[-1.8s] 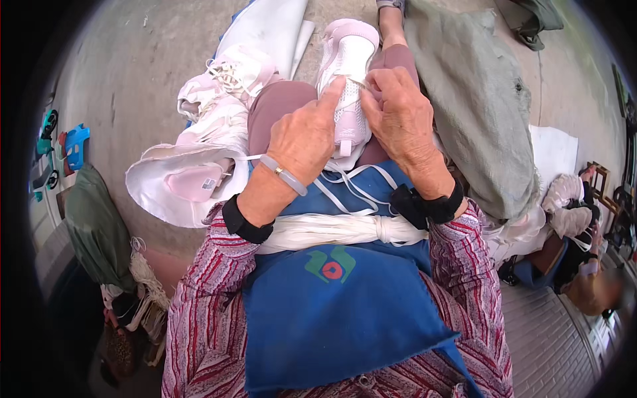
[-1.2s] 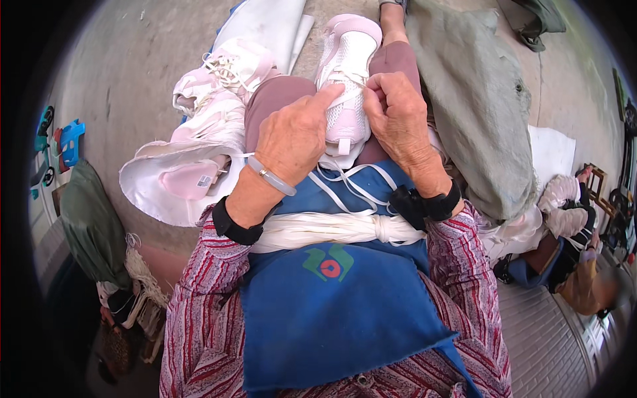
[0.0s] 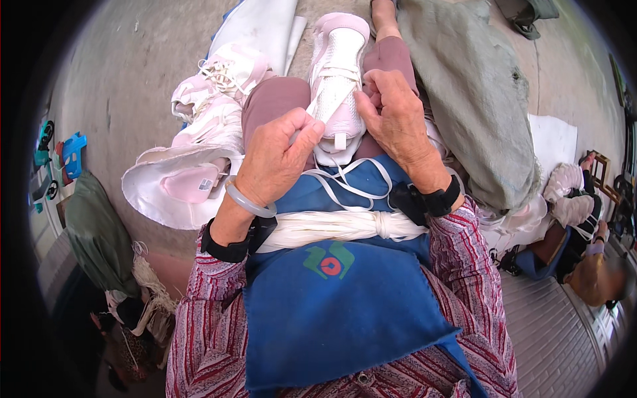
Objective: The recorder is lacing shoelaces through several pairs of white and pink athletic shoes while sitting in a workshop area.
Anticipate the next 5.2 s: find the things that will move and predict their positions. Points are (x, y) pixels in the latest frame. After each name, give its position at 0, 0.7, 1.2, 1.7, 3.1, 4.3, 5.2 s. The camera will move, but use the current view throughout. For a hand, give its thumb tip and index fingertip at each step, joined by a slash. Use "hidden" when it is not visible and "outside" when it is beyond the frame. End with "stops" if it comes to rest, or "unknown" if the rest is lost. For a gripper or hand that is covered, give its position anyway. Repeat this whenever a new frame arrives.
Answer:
white flat shoelace: (336, 85) (336, 129) (323, 128) (342, 109) (341, 81) stops
left hand: (322, 127)/(314, 137) (362, 209)/(351, 209) (311, 126)/(335, 129) (297, 117)/(317, 122) (307, 94)/(309, 84) (300, 82)/(293, 86) (315, 89)/(310, 82)
right hand: (360, 94)/(366, 81) (335, 152)/(338, 123) (327, 165)/(314, 173) (370, 158)/(364, 159) (381, 103)/(383, 86) (390, 106)/(374, 95) (385, 97)/(381, 85)

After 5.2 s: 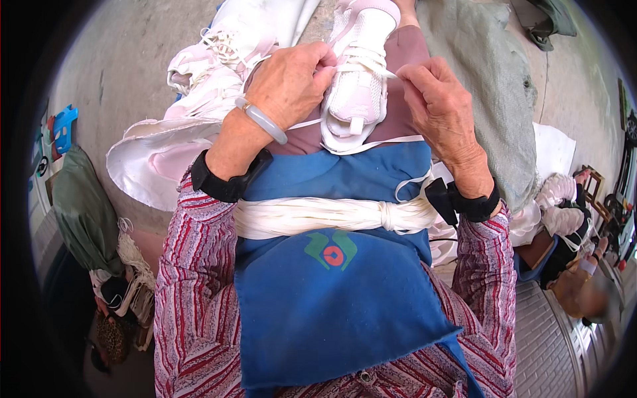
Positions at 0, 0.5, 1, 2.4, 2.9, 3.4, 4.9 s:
left hand: (331, 69)/(325, 60) (350, 60)/(325, 63) (321, 59)/(310, 59) (318, 64)/(314, 58) (319, 64)/(315, 62) (318, 64)/(319, 63) (323, 85)/(319, 56)
right hand: (406, 87)/(403, 74) (375, 83)/(382, 87) (421, 101)/(423, 98) (399, 139)/(399, 125) (404, 121)/(406, 113) (398, 85)/(397, 79) (392, 79)/(393, 74)

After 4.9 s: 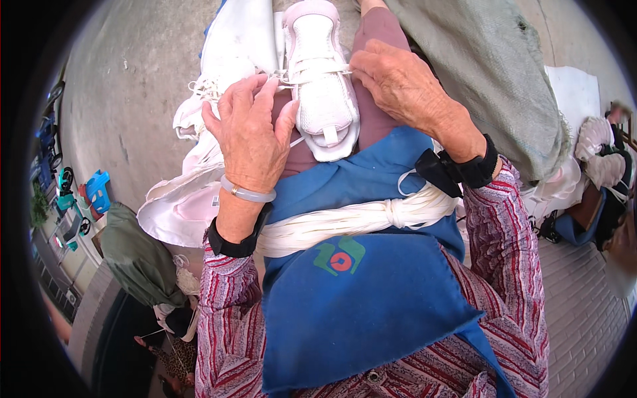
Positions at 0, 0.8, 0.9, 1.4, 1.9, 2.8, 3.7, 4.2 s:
left hand: (292, 106)/(278, 82) (280, 105)/(281, 87) (278, 104)/(281, 83) (287, 92)/(290, 84) (319, 113)/(323, 103) (311, 136)/(313, 129) (296, 101)/(299, 93) (300, 98)/(300, 90)
right hand: (359, 74)/(359, 68) (350, 76)/(350, 75) (348, 76)/(348, 70) (340, 74)/(350, 62) (344, 103)/(353, 88) (346, 84)/(345, 79) (348, 159)/(351, 156) (339, 95)/(341, 86)

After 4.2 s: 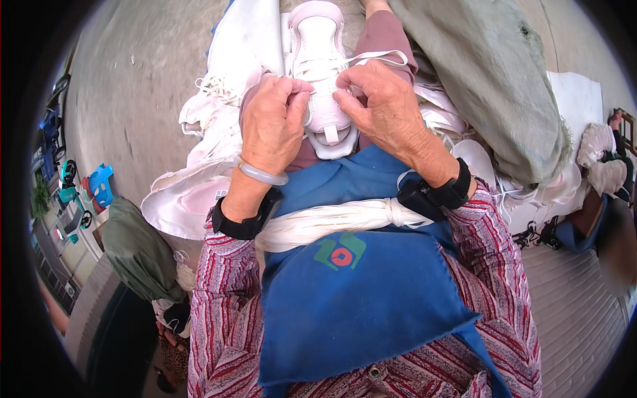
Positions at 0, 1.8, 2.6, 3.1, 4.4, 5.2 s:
left hand: (304, 96)/(305, 88) (377, 158)/(390, 154) (311, 88)/(303, 84) (315, 88)/(310, 85) (315, 94)/(312, 87) (319, 94)/(316, 85)
right hand: (343, 94)/(345, 85) (369, 89)/(360, 77) (345, 100)/(352, 88) (368, 77)/(369, 77) (344, 89)/(348, 82) (342, 89)/(338, 81)

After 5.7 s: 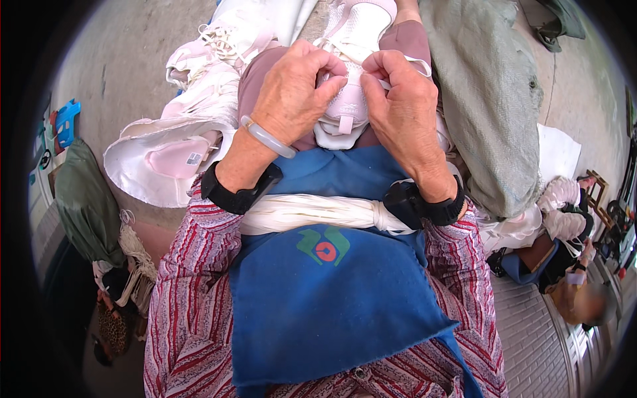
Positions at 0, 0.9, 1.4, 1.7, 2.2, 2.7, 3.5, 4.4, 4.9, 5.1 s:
white flat shoelace: (354, 55) (354, 58) (349, 63) (360, 69) (350, 77) (353, 77) (346, 70) (352, 62) stops
left hand: (341, 82)/(336, 73) (338, 76)/(334, 64) (288, 78)/(280, 107) (97, 126)/(100, 124) (43, 212)/(44, 214) (86, 116)/(90, 102) (325, 73)/(318, 65) (321, 76)/(331, 63) stops
right hand: (368, 76)/(371, 69) (368, 79)/(365, 64) (316, 140)/(315, 118) (308, 155)/(318, 150) (514, 120)/(497, 130) (401, 87)/(402, 82) (372, 77)/(373, 66) (371, 93)/(376, 85) (371, 90)/(376, 84) (369, 90)/(371, 83)

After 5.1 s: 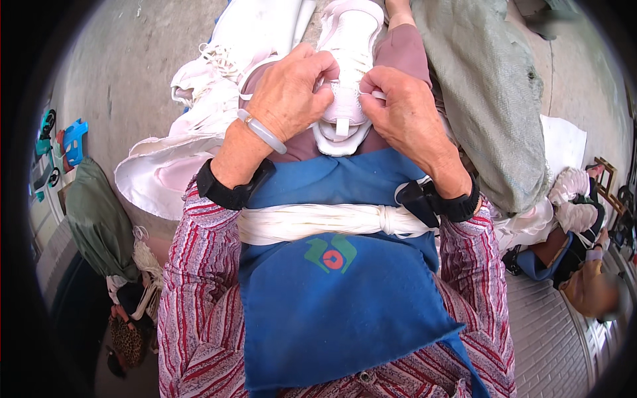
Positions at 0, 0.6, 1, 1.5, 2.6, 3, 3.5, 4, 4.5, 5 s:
left hand: (323, 83)/(326, 76) (304, 83)/(307, 78) (74, 141)/(78, 122) (283, 106)/(283, 110) (302, 81)/(299, 75) (306, 79)/(301, 78) (304, 74)/(300, 73) (307, 80)/(305, 77) (317, 100)/(312, 75) (312, 81)/(318, 64)
right hand: (368, 96)/(370, 90) (405, 103)/(399, 96) (428, 118)/(426, 97) (403, 131)/(403, 118) (391, 92)/(390, 89) (389, 90)/(389, 89) (390, 87)/(391, 83) (382, 90)/(382, 86) (368, 106)/(391, 89) (391, 95)/(395, 85)

